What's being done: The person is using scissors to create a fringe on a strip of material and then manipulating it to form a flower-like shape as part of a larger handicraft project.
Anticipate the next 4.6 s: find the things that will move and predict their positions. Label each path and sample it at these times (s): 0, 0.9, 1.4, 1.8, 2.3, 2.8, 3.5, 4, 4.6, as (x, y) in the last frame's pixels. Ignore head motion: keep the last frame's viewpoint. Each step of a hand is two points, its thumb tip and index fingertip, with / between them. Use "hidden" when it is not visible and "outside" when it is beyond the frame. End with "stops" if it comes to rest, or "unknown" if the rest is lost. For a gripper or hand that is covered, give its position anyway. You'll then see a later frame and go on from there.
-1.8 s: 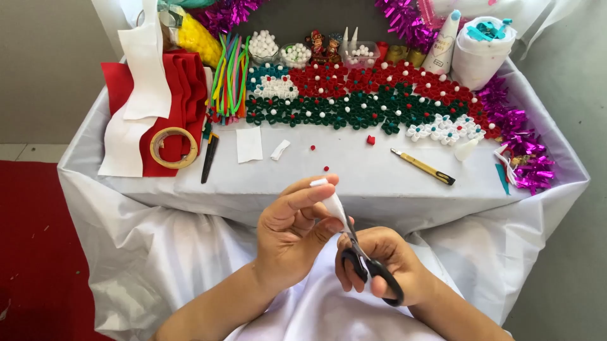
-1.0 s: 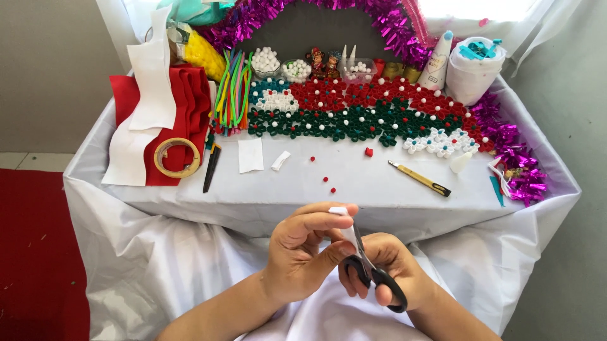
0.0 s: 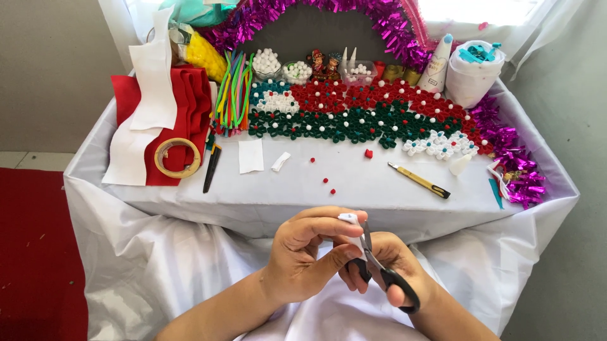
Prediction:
black-handled scissors: (374, 263) (409, 219) (428, 226) (425, 235) (406, 238) (364, 246) (367, 244) (362, 241) (390, 228)
folded white felt strip: (353, 233) (352, 240) (357, 224) (350, 218) (336, 214) (326, 208) (326, 213) (334, 218) (339, 219)
left hand: (355, 251)/(358, 234) (352, 245)/(378, 227) (349, 229)/(333, 195) (352, 256)/(335, 249) (335, 229)/(326, 213) (330, 224)/(316, 202) (330, 227)/(317, 207) (337, 232)/(326, 212) (340, 226)/(340, 214)
right hand: (398, 296)/(362, 285) (363, 238)/(394, 206) (368, 232)/(407, 210) (363, 232)/(399, 214) (344, 238)/(383, 216) (345, 278)/(384, 254) (344, 264)/(396, 252) (341, 254)/(388, 249) (367, 246)/(407, 234)

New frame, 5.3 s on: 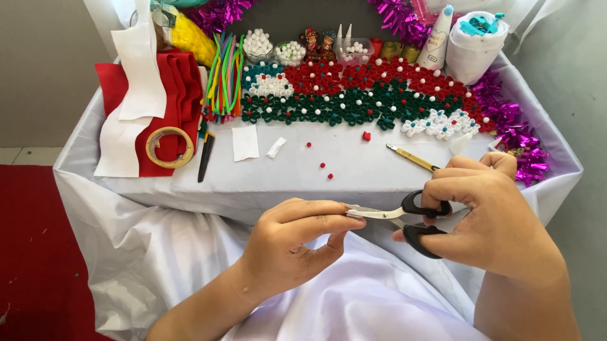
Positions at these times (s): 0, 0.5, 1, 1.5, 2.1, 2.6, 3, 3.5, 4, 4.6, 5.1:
black-handled scissors: (398, 216) (434, 201) (395, 251) (416, 263) (364, 253) (368, 252) (360, 251) (362, 252) (369, 255) (374, 253) (406, 192)
folded white felt strip: (353, 213) (345, 218) (339, 209) (333, 197) (322, 184) (332, 201) (332, 209) (342, 220) (348, 226) (353, 229) (339, 195)
left hand: (342, 226)/(357, 225) (347, 229)/(349, 214) (341, 218)/(347, 191) (331, 213)/(330, 177) (319, 200)/(311, 163) (335, 223)/(321, 192) (336, 229)/(323, 199) (343, 236)/(334, 212) (350, 242)/(342, 218) (353, 242)/(349, 223) (342, 213)/(338, 180)
right hand: (396, 243)/(439, 224) (406, 233)/(465, 212) (397, 294)/(436, 252) (430, 301)/(436, 263) (377, 283)/(355, 283) (386, 284)/(355, 283) (371, 284)/(369, 288) (375, 284)/(375, 288) (382, 284)/(366, 288) (390, 284)/(366, 283) (358, 222)/(375, 186)

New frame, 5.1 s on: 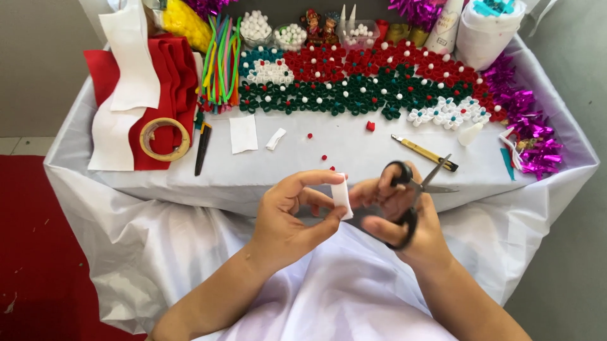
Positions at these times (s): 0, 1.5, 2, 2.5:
black-handled scissors: (414, 193) (378, 172) (381, 168) (369, 156)
folded white felt strip: (341, 197) (283, 143) (278, 137) (265, 130)
small white felt strip: (275, 139) (275, 139) (271, 133) (266, 125)
left hand: (344, 215)/(339, 180) (286, 154)/(277, 141) (274, 148)/(273, 149) (252, 128)/(256, 122)
right hand: (361, 226)/(380, 186) (374, 189)/(386, 159) (384, 184)/(392, 154) (378, 169)/(388, 144)

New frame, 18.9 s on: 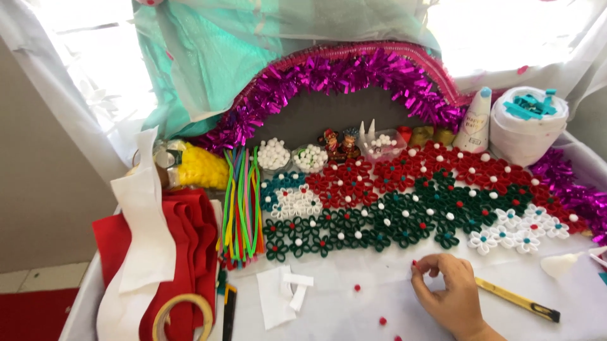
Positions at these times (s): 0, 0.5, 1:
small red felt piece: (415, 265) (421, 275) (431, 289)
right hand: (416, 271)/(418, 270) (427, 276)/(432, 280) (433, 291)/(440, 299)

